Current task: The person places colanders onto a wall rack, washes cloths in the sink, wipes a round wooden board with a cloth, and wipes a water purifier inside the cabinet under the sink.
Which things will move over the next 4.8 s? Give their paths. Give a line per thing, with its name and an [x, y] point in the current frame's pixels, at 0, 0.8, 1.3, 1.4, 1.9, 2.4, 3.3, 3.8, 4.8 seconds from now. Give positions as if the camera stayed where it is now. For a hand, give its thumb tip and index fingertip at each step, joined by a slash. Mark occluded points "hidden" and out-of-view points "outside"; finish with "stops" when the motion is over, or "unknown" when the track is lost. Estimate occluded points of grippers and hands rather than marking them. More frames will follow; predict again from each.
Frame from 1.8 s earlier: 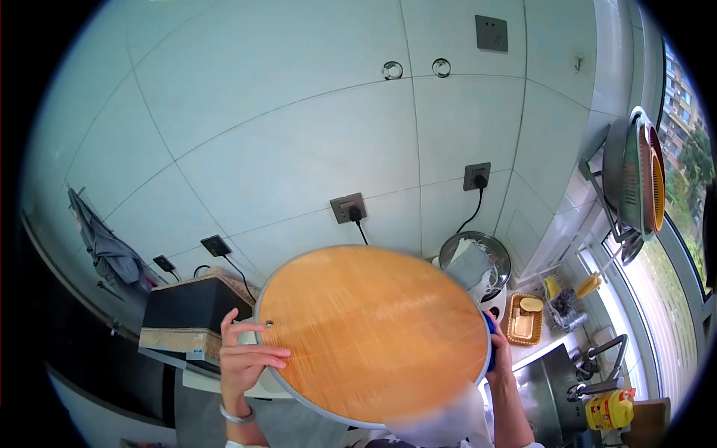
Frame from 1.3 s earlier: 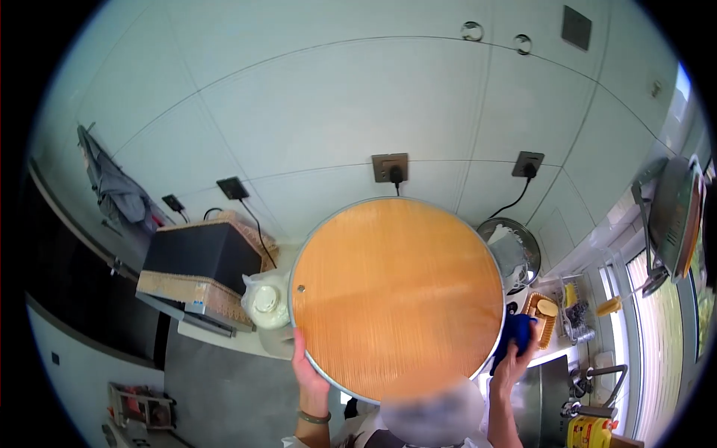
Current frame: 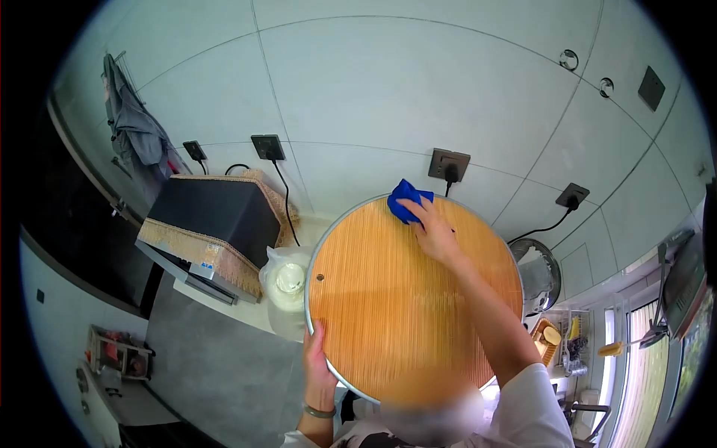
round wooden board: [412, 300] [406, 284] [423, 291] [424, 291] [437, 300] [432, 293] [436, 303] [439, 303] [447, 291]
blue cloth: [408, 202] [429, 295] [441, 307] [454, 344] [478, 326] [494, 332] [458, 234] [404, 188] [400, 316]
left hand: [316, 324]/[323, 309] [304, 322]/[288, 312] [445, 344]/[469, 331] [454, 375]/[480, 362] [492, 348]/[504, 335] [504, 339]/[515, 330] [479, 257]/[486, 247] [419, 213]/[423, 203] [415, 356]/[443, 350]
right hand: [415, 232]/[399, 209] [515, 320]/[519, 307] [510, 340]/[486, 320] [514, 344]/[485, 324] [466, 370]/[480, 337] [456, 375]/[473, 341] [463, 373]/[482, 340] [469, 374]/[487, 342] [483, 354]/[479, 336]

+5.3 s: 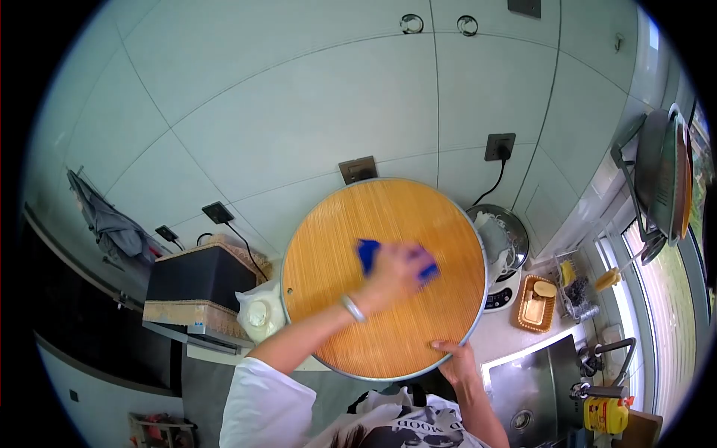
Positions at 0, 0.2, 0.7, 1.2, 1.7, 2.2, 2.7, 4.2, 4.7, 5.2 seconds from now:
round wooden board: [384, 279] [379, 281] [378, 290] [370, 284] [372, 289] [374, 288] [367, 285] [372, 285] [539, 268] [636, 282]
blue cloth: [394, 261] [428, 261] [293, 280] [361, 287] [423, 251] [453, 305] [326, 357] [410, 366] [372, 303] [459, 325]
left hand: [414, 280]/[428, 264] [429, 267]/[443, 254] [295, 282]/[294, 261] [364, 293]/[376, 274] [434, 257]/[445, 241] [466, 327]/[479, 314] [317, 366]/[333, 357] [400, 385]/[423, 373] [359, 300]/[363, 289] [464, 331]/[470, 306]
right hand: [435, 345]/[438, 322] [434, 347]/[439, 325] [443, 333]/[450, 316] [436, 336]/[445, 314] [432, 343]/[445, 316] [478, 323]/[460, 306] [454, 313]/[440, 303] [461, 314]/[445, 305] [607, 378]/[606, 356] [632, 429]/[638, 407]

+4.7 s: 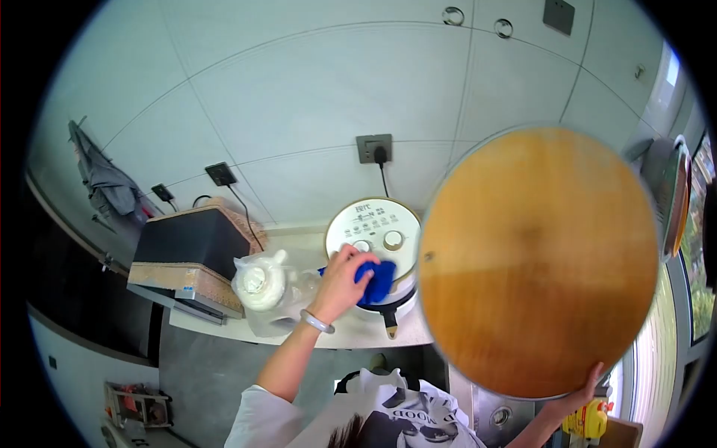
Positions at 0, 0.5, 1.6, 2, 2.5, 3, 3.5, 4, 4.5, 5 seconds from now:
round wooden board: [540, 262] [628, 285] [576, 258] [596, 230] [628, 167] [627, 171] [623, 174] [638, 172] stops
blue cloth: [373, 280] [455, 309] [446, 310] stops
left hand: [367, 273]/[373, 261] [470, 313]/[478, 288] [456, 298]/[480, 267] [494, 254]/[505, 249] [557, 216]/[567, 217] [558, 215]/[565, 220] [555, 218]/[561, 222] [510, 324]/[512, 321] [488, 336]/[489, 335] [501, 380]/[500, 377]
right hand: [598, 373]/[596, 353] [621, 423]/[625, 405] [612, 368]/[625, 346] [631, 347]/[651, 322] unknown

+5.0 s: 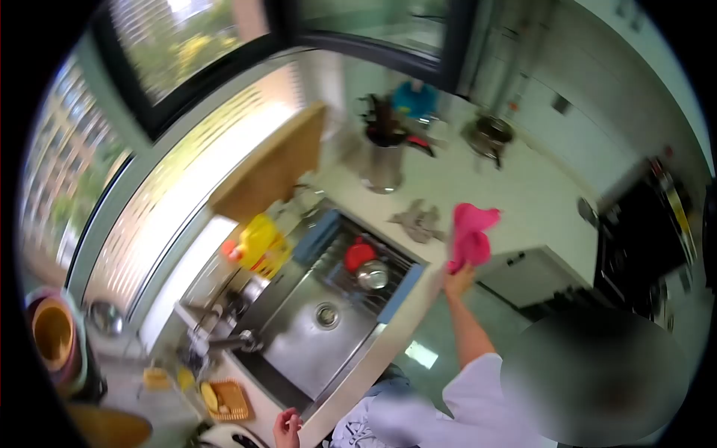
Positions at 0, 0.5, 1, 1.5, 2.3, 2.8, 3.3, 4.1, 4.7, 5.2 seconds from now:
blue cloth: outside outside outside outside outside outside outside [298, 440] stops
pink cloth: [472, 236] [324, 363] outside outside hidden hidden hidden hidden hidden hidden
gray scouring cloth: outside outside outside outside outside outside outside outside [243, 421] [231, 405]
left hand: [293, 416]/[293, 410] [304, 351]/[316, 342] outside outside unknown
right hand: [450, 266]/[464, 262] [357, 417]/[344, 405] outside/[226, 424] outside unknown

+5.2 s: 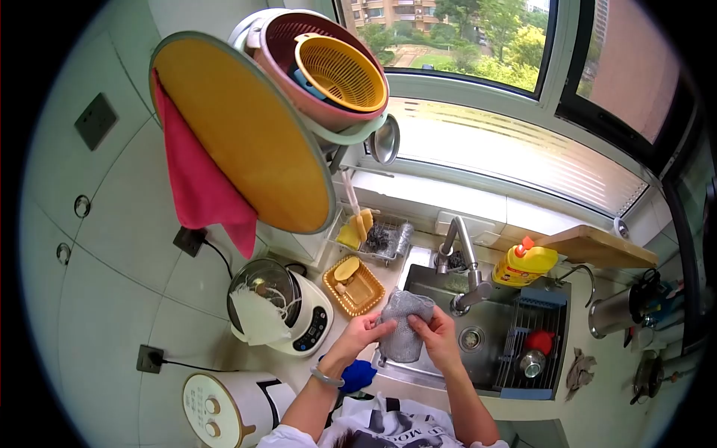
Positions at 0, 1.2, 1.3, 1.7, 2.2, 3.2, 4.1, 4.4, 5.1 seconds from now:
gray scouring cloth: [404, 325] [359, 199] [354, 199] [358, 199] [356, 181] [360, 171] [368, 178] stops
white frayed cloth: [260, 317] [260, 317] [260, 317] [260, 317] [260, 317] [260, 317] [266, 306] [304, 302] [370, 323]
yellow sponge bottle brush: [363, 223] [358, 254] [362, 224] stops
left hand: [392, 325]/[395, 312] [345, 251]/[345, 243] [339, 240]/[342, 237] [340, 213]/[331, 205] [339, 168]/[332, 164] [335, 189]/[339, 178] [263, 317]/[258, 307] [273, 314]/[279, 307] [360, 326]/[359, 304]
right hand: [413, 316]/[411, 305] [358, 232]/[352, 227] [359, 226]/[353, 221] [371, 206]/[368, 197] [373, 187]/[382, 169] [373, 207]/[376, 206] [370, 297]/[369, 290] [345, 327]/[360, 294] [422, 334]/[427, 325]

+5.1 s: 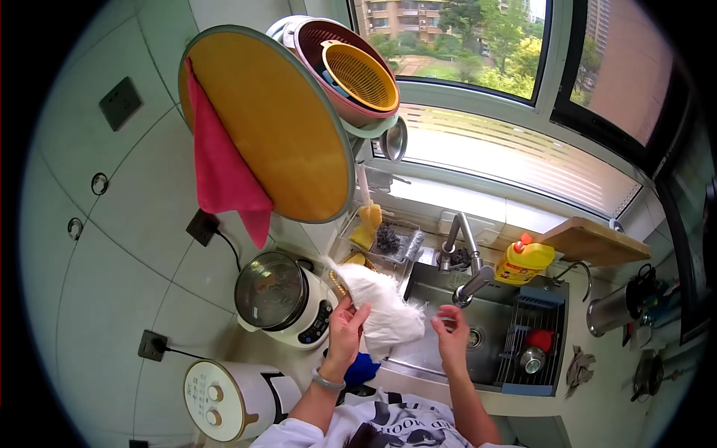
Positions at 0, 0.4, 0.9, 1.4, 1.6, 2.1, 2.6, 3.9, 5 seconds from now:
white frayed cloth: [379, 307] [400, 280] [330, 218] [370, 216] [376, 229] [372, 247] [366, 266] [375, 191] [353, 197]
yellow sponge bottle brush: [370, 216] [370, 216] [370, 216] [370, 216] [370, 216] [370, 216] [370, 216] [374, 239] [360, 228]
left hand: [371, 307]/[369, 288] [410, 322]/[397, 285] [316, 232]/[326, 224] [340, 213]/[344, 195] [344, 225]/[340, 210] [360, 252]/[359, 242] [345, 277]/[351, 275] [366, 210]/[368, 201] [344, 226]/[342, 210]
right hand: [428, 319]/[433, 311] [404, 305]/[393, 298] [407, 225]/[403, 221] [399, 201]/[395, 195] [401, 224]/[401, 212] [380, 259]/[382, 251] [371, 255]/[374, 254] [379, 237]/[388, 218] [397, 257]/[406, 252]

